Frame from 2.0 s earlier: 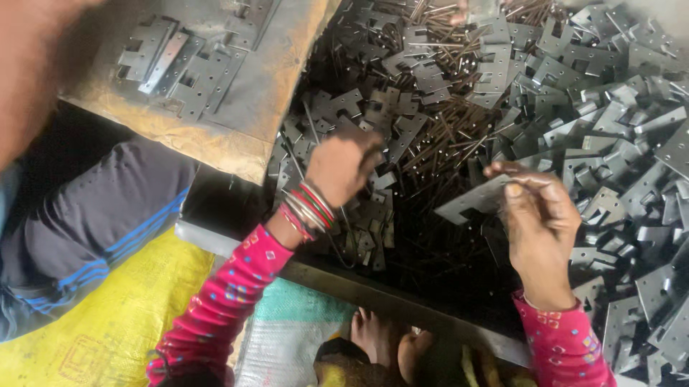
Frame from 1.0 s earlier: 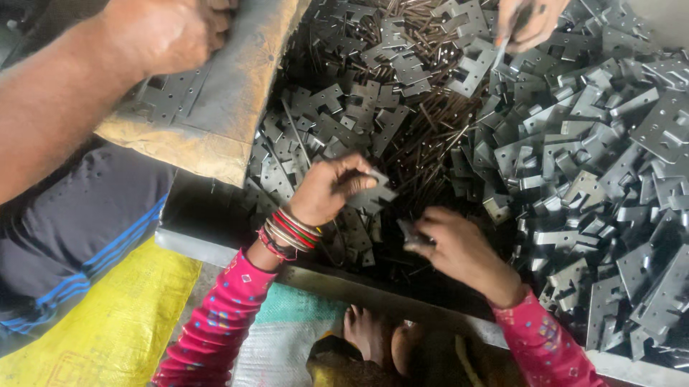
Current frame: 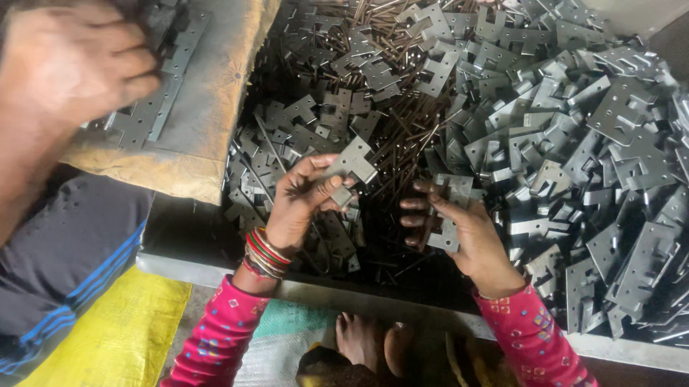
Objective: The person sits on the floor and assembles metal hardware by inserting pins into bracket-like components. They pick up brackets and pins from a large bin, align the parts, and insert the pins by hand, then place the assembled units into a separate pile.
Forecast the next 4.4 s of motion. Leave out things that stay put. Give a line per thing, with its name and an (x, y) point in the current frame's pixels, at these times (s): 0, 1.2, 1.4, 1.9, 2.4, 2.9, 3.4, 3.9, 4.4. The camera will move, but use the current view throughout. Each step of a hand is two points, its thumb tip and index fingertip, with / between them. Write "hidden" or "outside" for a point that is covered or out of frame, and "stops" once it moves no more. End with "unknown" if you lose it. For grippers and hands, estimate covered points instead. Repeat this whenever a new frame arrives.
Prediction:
notched steel hinge leaf: (452, 212) (287, 64) (302, 86) (165, 95) (157, 115) hidden hidden hidden hidden
tabbed steel hinge leaf: (349, 170) hidden hidden hidden (134, 112) hidden hidden hidden hidden
notched steel hinge leaf: hidden (539, 206) (474, 209) (460, 201) (517, 211) (485, 212) (458, 212) (435, 212) (433, 234)
tabbed steel hinge leaf: hidden hidden hidden hidden hidden (331, 160) (206, 14) (279, 92) (312, 137)
metal hinge pin: hidden hidden hidden hidden hidden hidden hidden (389, 234) (417, 247)
left hand: (337, 180)/(337, 160) (258, 106)/(259, 73) (272, 129)/(275, 93) (198, 124)/(163, 101) (313, 175)/(314, 163) (327, 156)/(332, 150) (192, 27)/(199, 22) (294, 105)/(273, 98) (309, 145)/(314, 129)
right hand: (435, 197)/(418, 188) (524, 203)/(535, 207) (488, 212)/(498, 211) (451, 208)/(456, 197) (567, 172)/(500, 168) (396, 267)/(392, 259) (394, 274)/(382, 253) (417, 221)/(413, 213) (419, 215)/(405, 213)

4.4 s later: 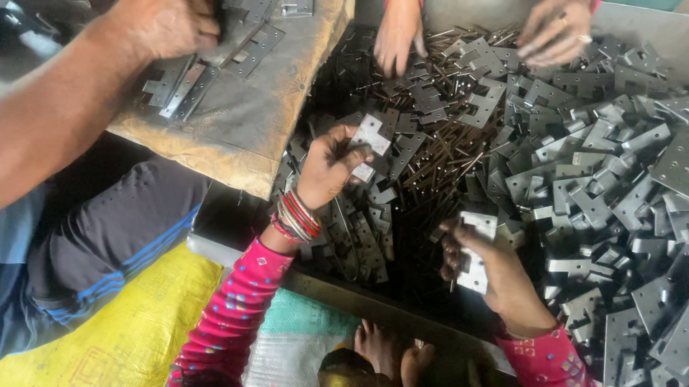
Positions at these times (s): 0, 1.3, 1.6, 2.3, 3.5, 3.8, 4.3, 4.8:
notched steel hinge leaf: (474, 253) hidden hidden (446, 258) (444, 264) (443, 264) (445, 266) (440, 264)
tabbed steel hinge leaf: hidden hidden hidden hidden hidden hidden (417, 210) (407, 191)
left hand: (365, 152)/(371, 138) outside outside (368, 232)/(378, 217) (384, 216)/(387, 203) (385, 207)/(379, 195) (411, 198)/(415, 189) (385, 177)/(386, 166)

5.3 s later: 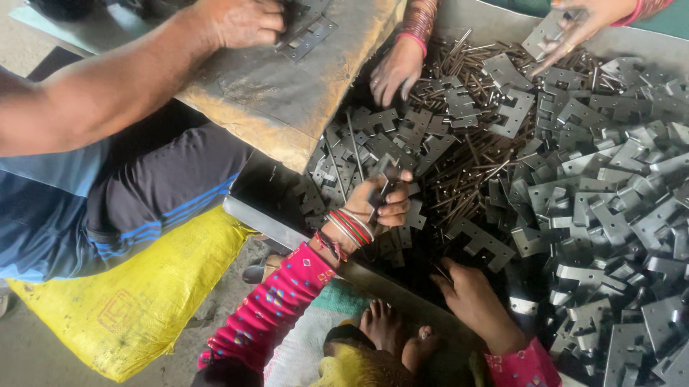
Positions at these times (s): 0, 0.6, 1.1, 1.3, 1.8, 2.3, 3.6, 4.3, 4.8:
notched steel hinge leaf: (441, 272) (440, 270) (444, 269) (444, 271) (486, 261) (459, 244) (290, 74) stops
notched steel hinge leaf: (480, 243) (480, 243) (480, 243) (480, 243) (480, 243) (480, 243) (488, 238) (452, 246) (433, 247)
tabbed steel hinge leaf: hidden hidden hidden hidden (417, 173) (452, 245) (272, 77) stops
left hand: (395, 176)/(406, 179) (293, 19)/(296, 6) (391, 172)/(404, 163) (416, 209)/(433, 192) (405, 160)/(411, 132) (448, 257)/(447, 237) (330, 106)/(320, 77) (407, 192)/(412, 189) (398, 166)/(397, 168)
right hand: (435, 276)/(436, 266) (437, 279)/(439, 266) (436, 275)/(438, 262) (436, 274)/(438, 260) (466, 252)/(458, 245) (453, 253)/(460, 226) (508, 238)/(504, 227) (448, 252)/(451, 242) (430, 258)/(436, 251)

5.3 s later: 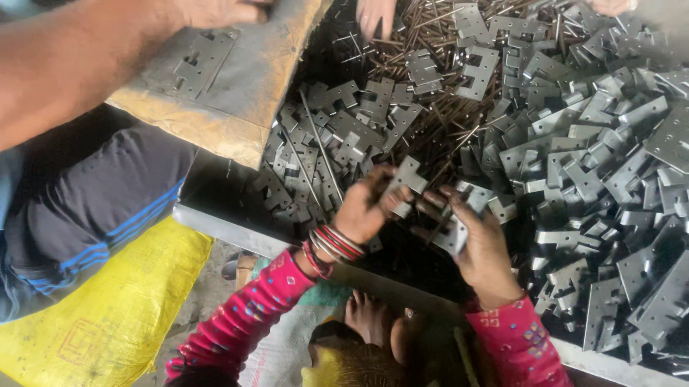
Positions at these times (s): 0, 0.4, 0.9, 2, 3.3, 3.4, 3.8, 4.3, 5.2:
notched steel hinge leaf: (461, 217) (397, 180) (154, 25) (162, 58) (162, 58) hidden hidden hidden hidden
tabbed steel hinge leaf: (405, 185) hidden hidden (145, 60) (145, 60) hidden hidden hidden hidden
notched steel hinge leaf: hidden hidden hidden (440, 225) (416, 251) (418, 249) (499, 229) (426, 230) (218, 66)
tabbed steel hinge leaf: hidden hidden hidden (374, 174) (404, 185) (400, 184) (349, 171) (420, 232) (197, 66)
left hand: (406, 198)/(401, 178) (373, 204)/(380, 174) (155, 42)/(145, 16) (355, 200)/(364, 198) (376, 189)/(369, 187) (373, 186)/(370, 178) (345, 160)/(344, 155) (418, 240)/(412, 200) (277, 108)/(266, 91)
right hand: (459, 199)/(442, 193) (448, 215)/(466, 203) (480, 218)/(497, 218) (455, 211)/(460, 204) (436, 268)/(431, 249) (433, 261)/(430, 240) (476, 231)/(473, 219) (444, 208)/(424, 203) (472, 210)/(490, 193)

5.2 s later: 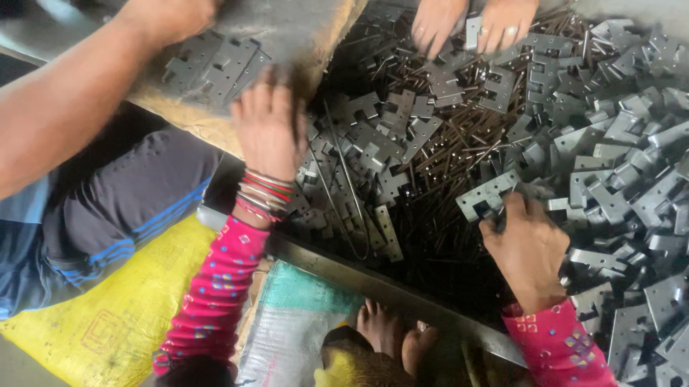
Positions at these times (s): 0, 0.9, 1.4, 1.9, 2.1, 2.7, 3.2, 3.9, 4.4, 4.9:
notched steel hinge leaf: hidden (408, 256) (406, 250) (456, 223) (512, 224) (388, 165) (254, 59) (245, 73) stops
tabbed steel hinge leaf: hidden (402, 193) (394, 175) (395, 181) (396, 182) (380, 165) (317, 127) (227, 72) stops
metal hinge pin: hidden hidden hidden (429, 243) (478, 232) hidden hidden hidden hidden hidden
notched steel hinge leaf: hidden hidden hidden hidden hidden hidden (490, 190) (524, 218) (398, 236) (484, 224)
tabbed steel hinge leaf: hidden hidden hidden hidden hidden hidden hidden (387, 224) (377, 175) (380, 176)
left hand: (297, 114)/(288, 97) (386, 204)/(390, 191) (385, 184)/(385, 165) (382, 185)/(379, 183) (354, 162)/(379, 172) (363, 189)/(370, 159) (273, 98)/(261, 76) (381, 218)/(379, 215) (359, 161)/(363, 172) (374, 175)/(382, 169)
right hand: (489, 220)/(509, 203) (428, 262)/(426, 253) (419, 261)/(418, 247) (438, 232)/(442, 229) (499, 206)/(489, 203) (442, 218)/(454, 199) (461, 220)/(460, 191) (518, 215)/(499, 209) (413, 247)/(413, 237) (481, 204)/(458, 197)

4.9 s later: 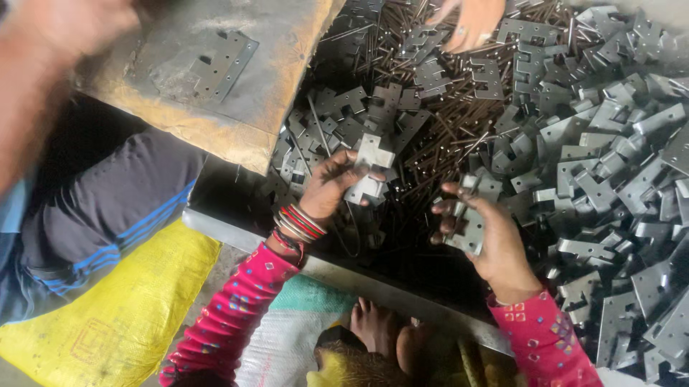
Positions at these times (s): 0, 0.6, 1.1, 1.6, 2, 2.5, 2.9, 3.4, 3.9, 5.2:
notched steel hinge leaf: (474, 213) (313, 99) (193, 63) (193, 63) hidden hidden hidden hidden hidden hidden
tabbed steel hinge leaf: (369, 169) (311, 99) (188, 74) hidden hidden hidden hidden hidden hidden hidden
notched steel hinge leaf: (456, 196) (449, 193) (451, 195) (506, 193) (413, 214) (424, 196) (498, 191) (346, 124) (217, 53) hidden
tabbed steel hinge leaf: hidden hidden hidden hidden hidden (368, 135) (355, 129) (341, 124) (198, 63) hidden
left hand: (364, 169)/(371, 162) (298, 138)/(299, 108) (294, 132)/(289, 112) (368, 176)/(380, 166) (364, 145)/(377, 130) (371, 153)/(369, 139) (340, 121)/(359, 118) (327, 156)/(333, 128) (269, 94)/(256, 73) (415, 173)/(414, 153)
right hand: (471, 195)/(447, 188) (440, 217)/(443, 197) (443, 220)/(441, 196) (497, 182)/(482, 180) (429, 229)/(433, 217) (420, 207)/(428, 198) (493, 165)/(477, 165) (434, 187)/(449, 176) (475, 212)/(486, 200) (499, 225)/(493, 211)

